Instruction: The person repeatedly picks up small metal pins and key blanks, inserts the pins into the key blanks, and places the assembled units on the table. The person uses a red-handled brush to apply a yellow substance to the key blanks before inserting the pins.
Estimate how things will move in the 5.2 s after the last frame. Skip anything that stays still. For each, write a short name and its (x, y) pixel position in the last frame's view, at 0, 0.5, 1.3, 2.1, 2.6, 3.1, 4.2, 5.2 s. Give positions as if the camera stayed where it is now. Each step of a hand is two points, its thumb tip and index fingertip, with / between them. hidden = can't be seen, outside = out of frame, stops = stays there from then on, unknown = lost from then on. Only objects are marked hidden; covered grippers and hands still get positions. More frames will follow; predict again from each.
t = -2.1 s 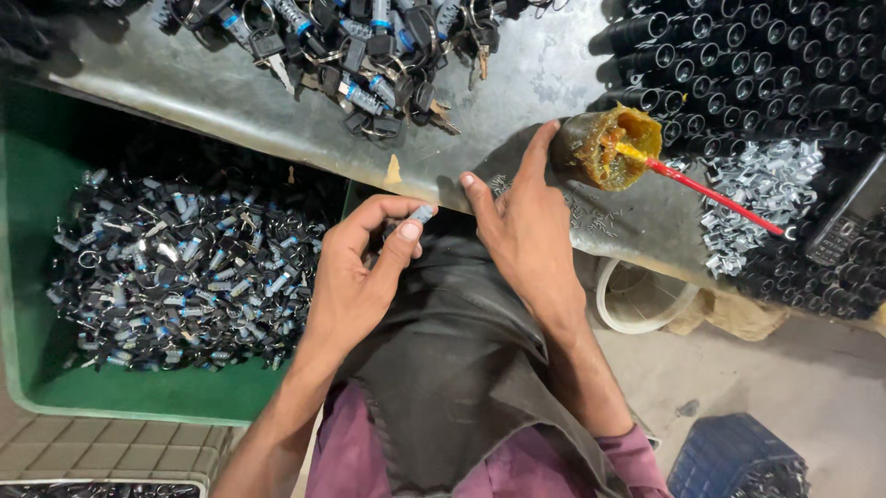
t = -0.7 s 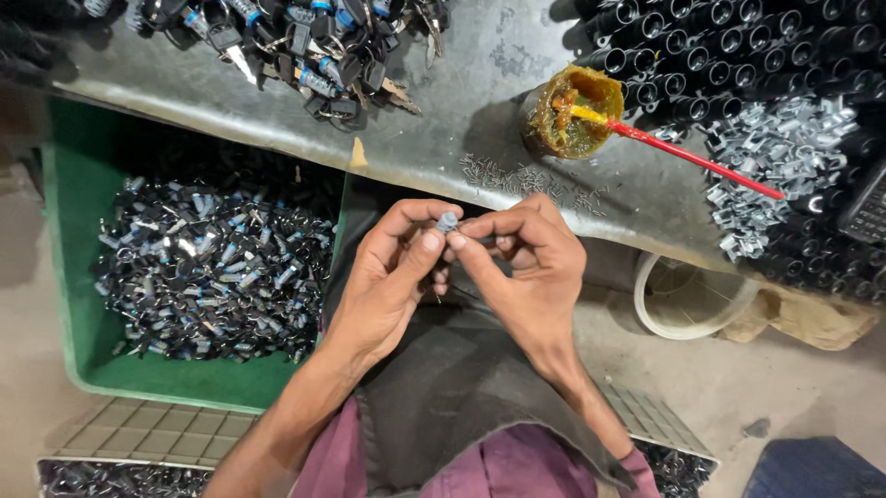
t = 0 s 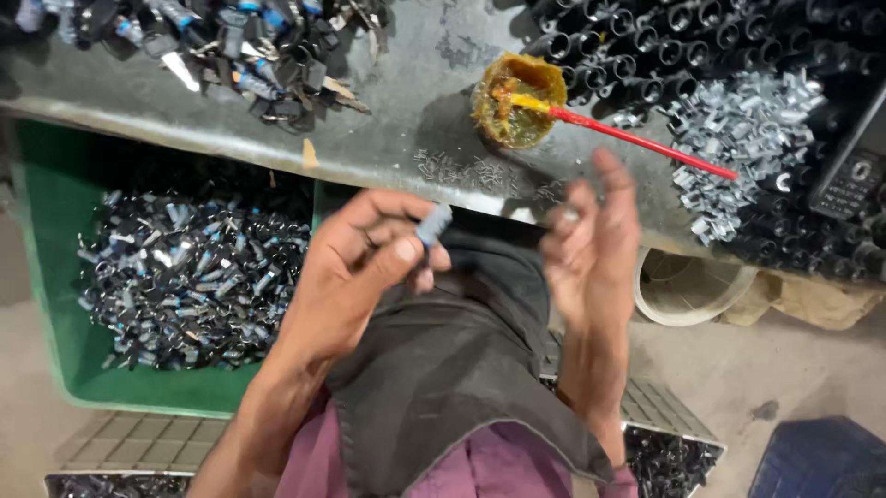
red-handled brush: (623, 136) (632, 172) (621, 142) stops
lock cylinder with keys: (431, 230) (455, 147) hidden hidden hidden hidden hidden hidden
lock cylinder with keys: hidden hidden hidden (345, 212) (438, 224) (446, 243) hidden hidden
left hand: (412, 242)/(429, 220) (427, 149)/(452, 142) (306, 80)/(276, 56) (330, 152)/(357, 181) (425, 236)/(441, 219) (425, 253)/(446, 231) (259, 297)/(269, 267) outside
right hand: (621, 202)/(604, 155) (667, 176)/(667, 160) (420, 197)/(420, 158) (459, 209)/(460, 196) (453, 236)/(465, 227) (517, 251)/(533, 195) (459, 228)/(455, 199) (419, 216)/(421, 201)

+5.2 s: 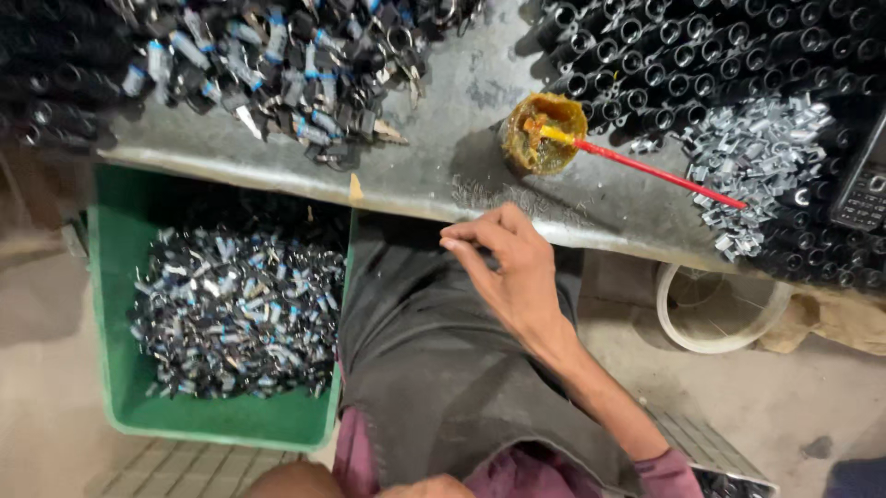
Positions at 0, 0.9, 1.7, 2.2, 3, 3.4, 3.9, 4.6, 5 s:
red-handled brush: (642, 169) (642, 169) (642, 169) (642, 169) (679, 180) (664, 146) (632, 149) stops
lock cylinder with keys: hidden (344, 280) (449, 266) (456, 269) (489, 164) (488, 188) hidden hidden hidden
lock cylinder with keys: hidden hidden hidden hidden hidden hidden hidden (286, 154) (450, 254)
left hand: outside (313, 198)/(343, 238) (437, 273)/(453, 261) (442, 276)/(461, 264) (468, 165)/(485, 162) (459, 192)/(482, 182) (276, 237)/(264, 212) (245, 94)/(274, 92) (448, 261)/(461, 238)
right hand: (450, 244)/(452, 230) (480, 267)/(484, 260) (461, 278)/(471, 267) (469, 281)/(480, 268) (695, 184)/(690, 173) (659, 157)/(644, 150) (468, 244)/(467, 219) (498, 244)/(510, 240) (469, 266)/(482, 257)

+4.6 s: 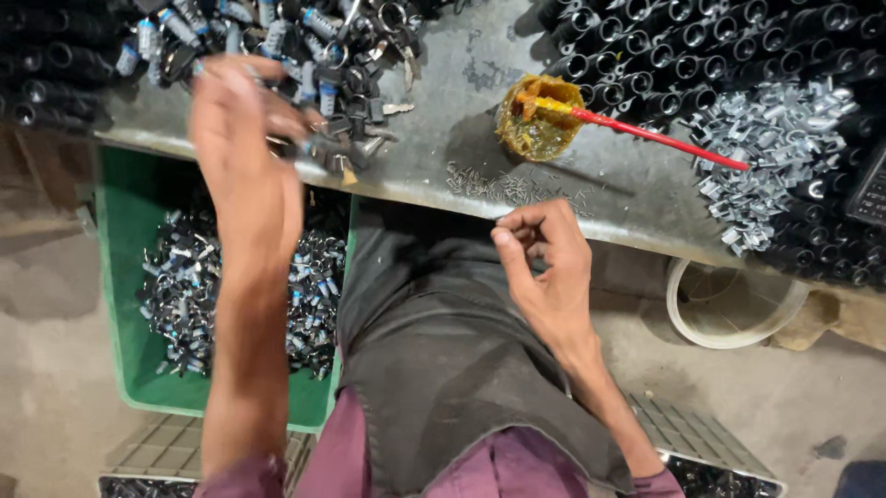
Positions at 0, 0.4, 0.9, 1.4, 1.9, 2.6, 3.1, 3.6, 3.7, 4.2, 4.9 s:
red-handled brush: (641, 134) (641, 134) (641, 134) (641, 134) (641, 134) (667, 150) (690, 169) (641, 154) stops
lock cylinder with keys: (281, 136) (449, 241) (462, 248) (467, 255) (473, 261) (468, 188) (487, 168) hidden hidden hidden hidden
lock cylinder with keys: hidden (314, 147) (314, 147) (314, 147) (314, 147) (314, 147) (314, 147) (314, 147) (310, 145) (289, 134) (426, 243)
left hand: (238, 73)/(268, 70) (446, 248)/(460, 225) (452, 256)/(473, 236) (460, 264)/(480, 240) (462, 267)/(486, 249) (444, 197)/(453, 184) (459, 165)/(485, 158) (302, 157)/(279, 177) (331, 132)/(298, 137) (296, 131)/(314, 125) (446, 246)/(447, 261)
right hand: (500, 232)/(511, 228) (468, 254)/(481, 245) (479, 260)/(492, 248) (483, 268)/(497, 262) (484, 276)/(502, 270) (692, 164)/(706, 139) (707, 176)/(708, 161) (466, 231)/(466, 201) (460, 207)/(463, 173) (427, 211)/(423, 164) (460, 259)/(468, 246)

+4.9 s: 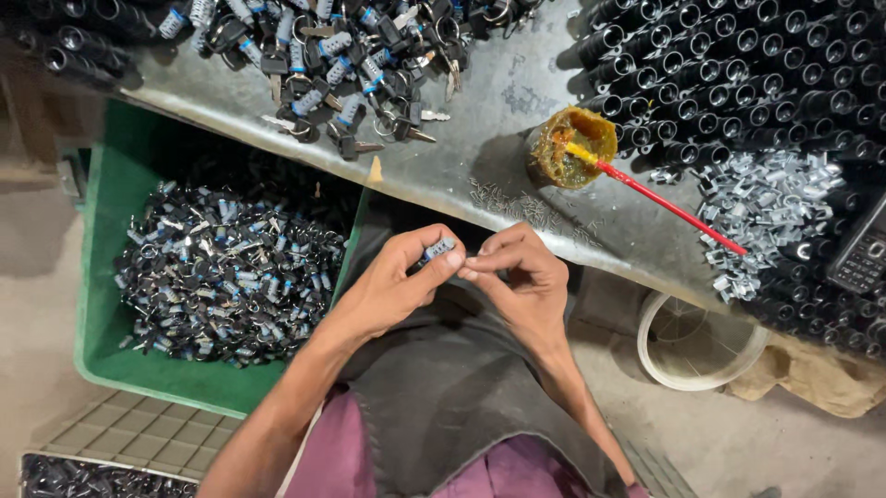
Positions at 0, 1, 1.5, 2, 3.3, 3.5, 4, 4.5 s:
red-handled brush: (655, 198) (655, 198) (655, 198) (701, 210) (662, 192) stops
lock cylinder with keys: (436, 252) (472, 252) (481, 258) (519, 171) hidden hidden hidden hidden
lock cylinder with keys: (347, 115) (347, 115) (347, 115) (347, 115) (347, 115) (363, 115) (380, 143) (398, 171)
left hand: (454, 257)/(452, 272) (458, 260)/(473, 248) (457, 266)/(472, 250) (492, 176)/(507, 171) (361, 121)/(340, 100) (364, 129)/(348, 109) (428, 239)/(442, 239) (415, 179)/(417, 163)
right hand: (465, 272)/(476, 260) (479, 261)/(497, 260) (614, 255)/(608, 220) (696, 209)/(707, 194) (434, 221)/(433, 184) (434, 217)/(434, 193) (505, 259)/(517, 255) (470, 274)/(480, 266)

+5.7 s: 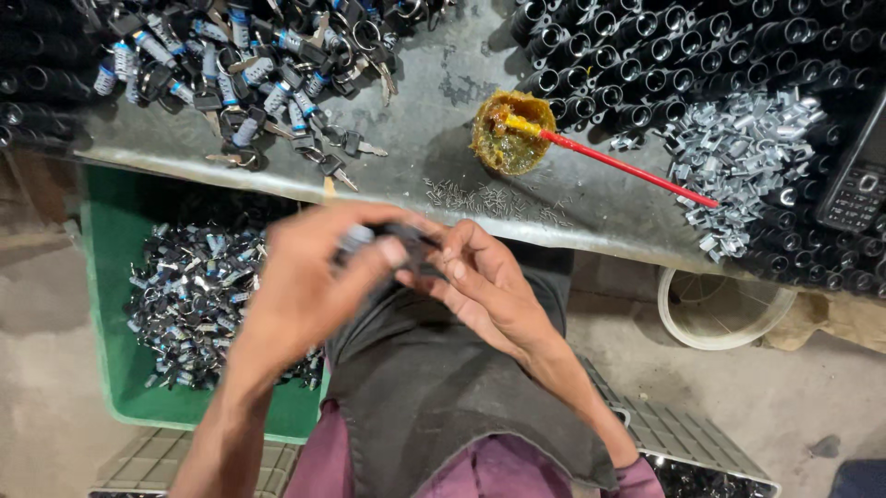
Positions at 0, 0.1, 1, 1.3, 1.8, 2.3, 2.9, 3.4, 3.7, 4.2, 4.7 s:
red-handled brush: (612, 162) (612, 162) (612, 162) (612, 162) (612, 162) (652, 175) (647, 183) (599, 181) stops
lock cylinder with keys: (371, 243) (391, 249) (418, 297) (504, 262) (486, 274) (468, 212) (458, 203) hidden hidden hidden hidden
lock cylinder with keys: hidden hidden hidden hidden hidden hidden hidden hidden (363, 128) (409, 246) (418, 220)
left hand: (380, 236)/(384, 221) (390, 260)/(403, 244) (418, 292)/(438, 264) (488, 277)/(503, 259) (472, 283)/(495, 268) (447, 215)/(460, 205) (438, 202)/(468, 187) (312, 137)/(271, 134) (368, 148)/(353, 130) (433, 243)/(436, 245) (449, 230)/(457, 231)
right hand: (452, 264)/(453, 261) (447, 261)/(444, 263) outside (511, 282)/(531, 278) (496, 288)/(515, 275) (672, 184)/(683, 167) (670, 192)/(653, 185) (437, 221)/(438, 184) (434, 227)/(425, 189) (470, 250)/(474, 238) (472, 239)/(477, 230)

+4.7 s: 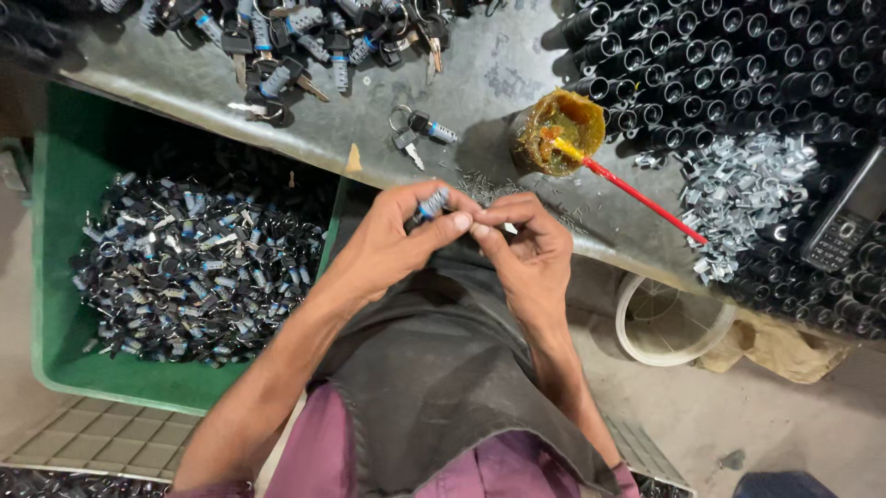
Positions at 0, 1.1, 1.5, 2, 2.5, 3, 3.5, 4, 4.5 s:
red-handled brush: (629, 191) (629, 191) (629, 191) (629, 191) (629, 191) (629, 191) (669, 210) (678, 224) (658, 188)
lock cylinder with keys: (431, 208) (438, 246) (428, 196) (432, 228) (447, 235) (459, 256) (498, 163) (505, 168) hidden
left hand: (462, 222)/(467, 224) (453, 254)/(438, 275) (446, 196)/(432, 194) (429, 237)/(444, 221) (441, 245)/(459, 228) (454, 259)/(481, 249) (475, 170)/(489, 166) (476, 172)/(491, 173) (190, 252)/(185, 246)
right hand: (478, 234)/(486, 225) (461, 272)/(467, 259) (462, 220)/(469, 213) (453, 245)/(467, 234) (461, 249)/(473, 242) (470, 274)/(499, 243) (670, 223)/(682, 209) (701, 228)/(703, 217) (491, 292)/(484, 278)

